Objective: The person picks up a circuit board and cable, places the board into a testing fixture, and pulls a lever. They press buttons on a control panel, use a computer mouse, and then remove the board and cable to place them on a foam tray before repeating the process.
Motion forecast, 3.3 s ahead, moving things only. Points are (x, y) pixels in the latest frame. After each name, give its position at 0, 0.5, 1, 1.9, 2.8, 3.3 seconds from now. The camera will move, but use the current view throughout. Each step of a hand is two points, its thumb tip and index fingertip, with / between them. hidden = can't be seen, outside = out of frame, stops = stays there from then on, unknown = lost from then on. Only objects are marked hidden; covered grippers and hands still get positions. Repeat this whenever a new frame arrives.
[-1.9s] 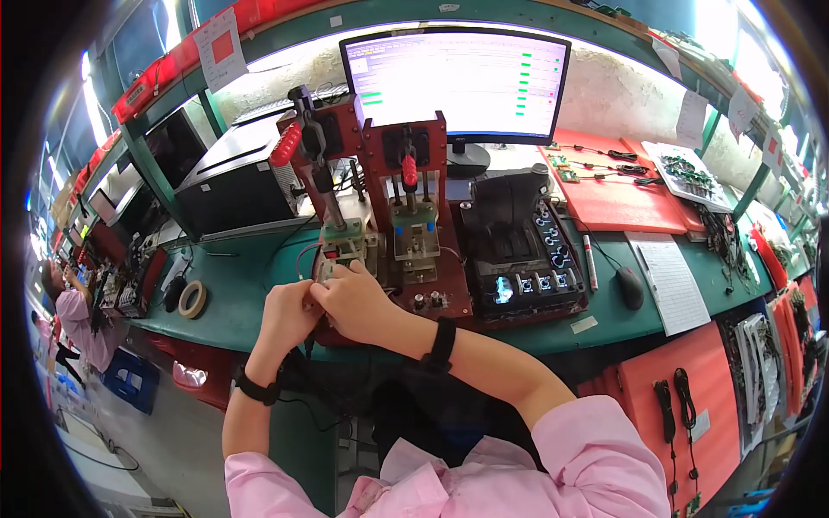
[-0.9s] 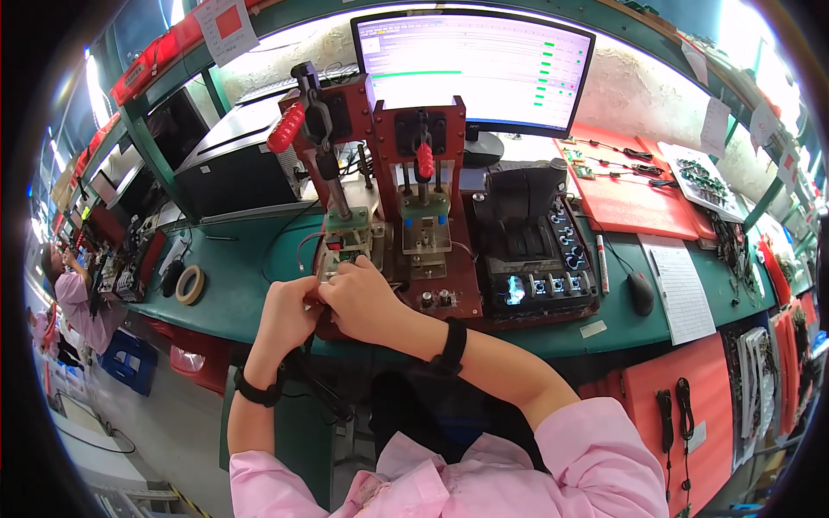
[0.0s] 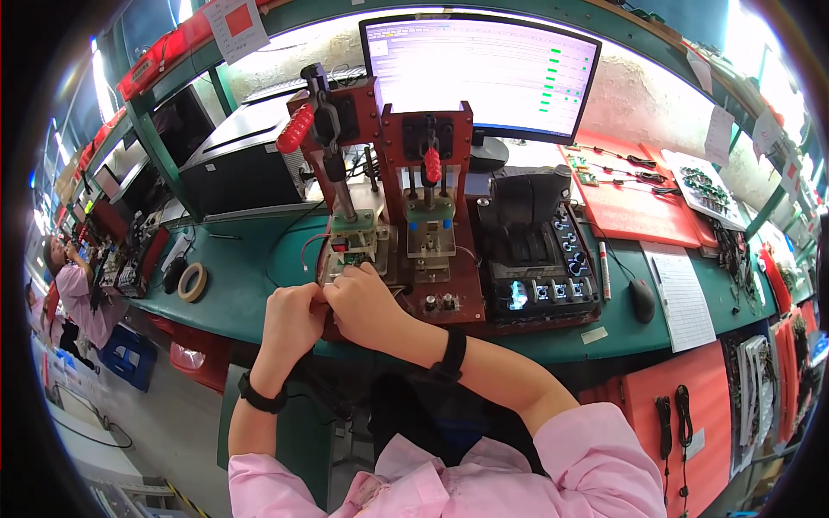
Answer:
left hand: (320, 306)/(318, 302) (325, 306)/(318, 301) (317, 301)/(317, 293) (385, 369)/(372, 335) (355, 355)/(349, 333) (355, 357)/(352, 334)
right hand: (338, 313)/(338, 303) (336, 318)/(339, 303) (341, 314)/(338, 302) (373, 290)/(358, 280) (370, 324)/(369, 318) (380, 313)/(377, 309)

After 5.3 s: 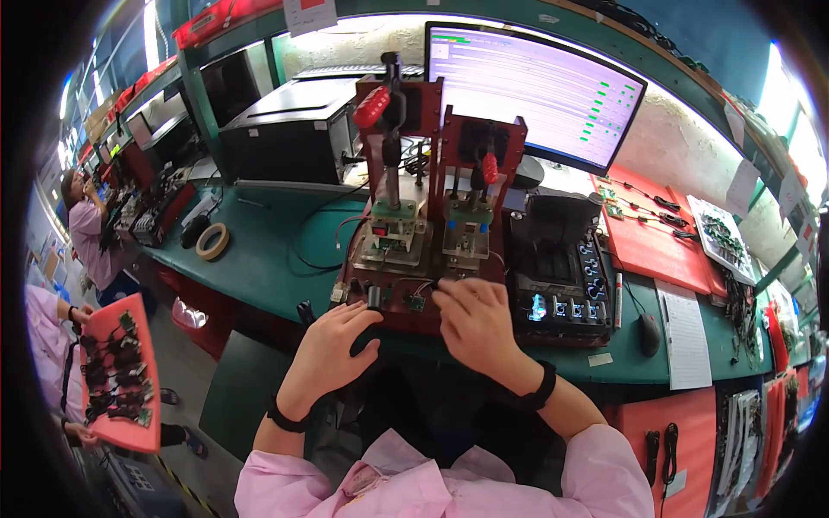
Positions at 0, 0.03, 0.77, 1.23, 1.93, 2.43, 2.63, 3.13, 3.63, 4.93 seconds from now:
left hand: (375, 344)/(377, 318) (375, 344)/(377, 319) (380, 344)/(380, 320) (383, 345)/(380, 318) (396, 352)/(388, 318) stops
right hand: (447, 316)/(439, 299) (450, 311)/(442, 296) (462, 300)/(455, 293) (460, 305)/(452, 297) (482, 302)/(475, 295) (482, 303)/(477, 299) (481, 298)/(474, 293) (543, 298)/(544, 290) (530, 304)/(531, 295) (561, 310)/(561, 303)

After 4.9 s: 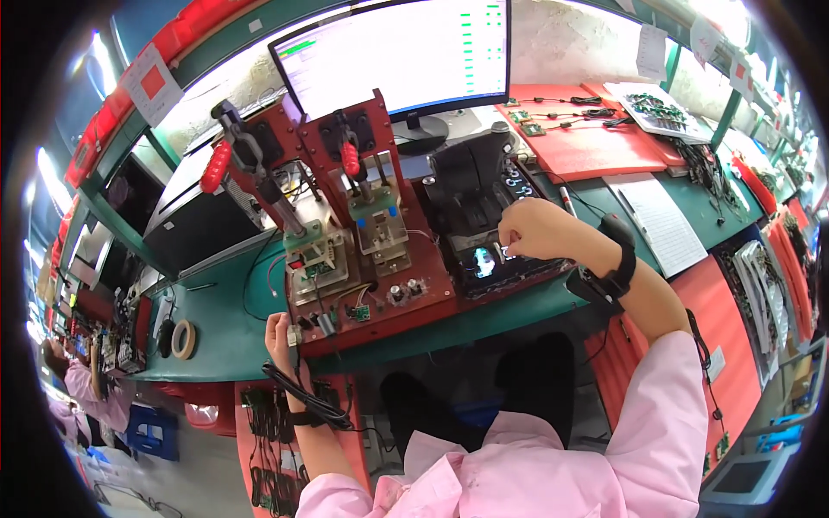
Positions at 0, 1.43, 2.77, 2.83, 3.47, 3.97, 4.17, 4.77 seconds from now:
right hand: (513, 251)/(511, 244) (544, 222)/(543, 217) (543, 204)/(547, 198) (543, 205)/(544, 199) (529, 197)/(529, 192) (523, 185)/(521, 179) (515, 179)/(514, 175) (513, 156)/(517, 150)

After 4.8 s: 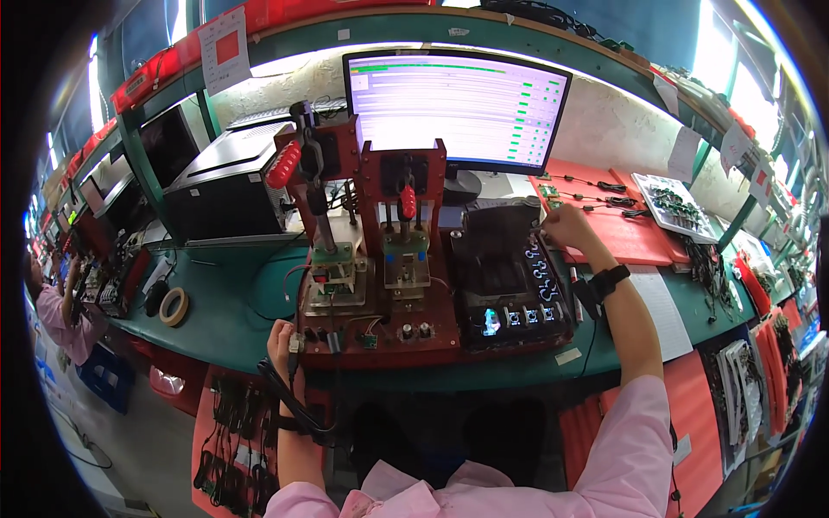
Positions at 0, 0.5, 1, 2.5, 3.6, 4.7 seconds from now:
black throttle handle of control panel: (500, 224) (506, 240) (504, 219) (501, 215) (497, 219) (498, 221)
right hand: (538, 230)/(542, 225) (474, 261)/(489, 236) (475, 224)/(490, 206) (453, 212)/(477, 217) (451, 208)/(467, 212) (453, 207)/(469, 218)

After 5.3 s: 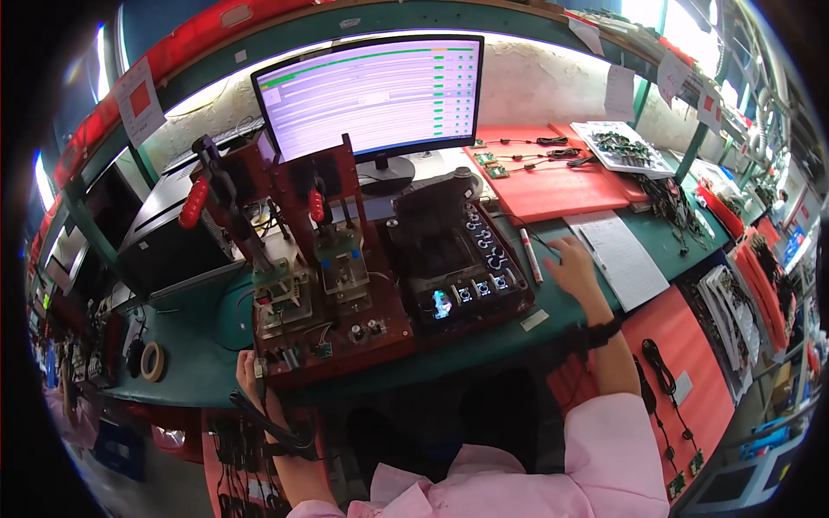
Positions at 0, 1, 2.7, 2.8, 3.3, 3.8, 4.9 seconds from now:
left hand: (248, 352)/(258, 359) (250, 352)/(258, 361) (251, 354)/(258, 360) (251, 354)/(258, 360) (250, 354)/(258, 360) (250, 354)/(258, 359) (256, 407)/(272, 404)
right hand: (546, 261)/(549, 246) (573, 272)/(578, 256) (567, 272)/(567, 255) stops

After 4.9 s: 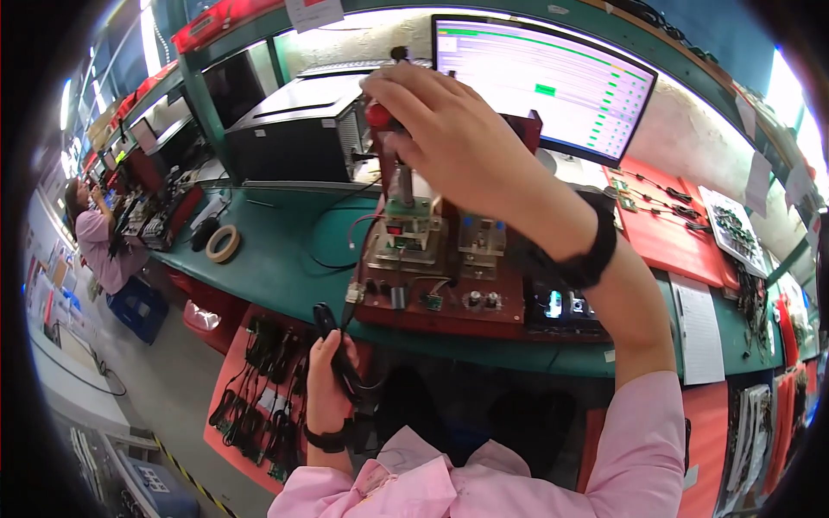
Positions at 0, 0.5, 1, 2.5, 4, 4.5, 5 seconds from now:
green circuit board with coiled black cable: (338, 352) (374, 355) (384, 359) (487, 410) (687, 442) (692, 441) (713, 428)
clamp lever with red handle: (378, 111) (440, 9) (406, 51) hidden hidden hidden hidden
left hand: (326, 332)/(342, 336) (361, 339)/(368, 346) (371, 362)/(377, 355) (437, 410)/(441, 387) (696, 413)/(695, 409) (693, 413)/(698, 404) (595, 409)/(597, 411)
right hand: (413, 142)/(383, 87) outside unknown

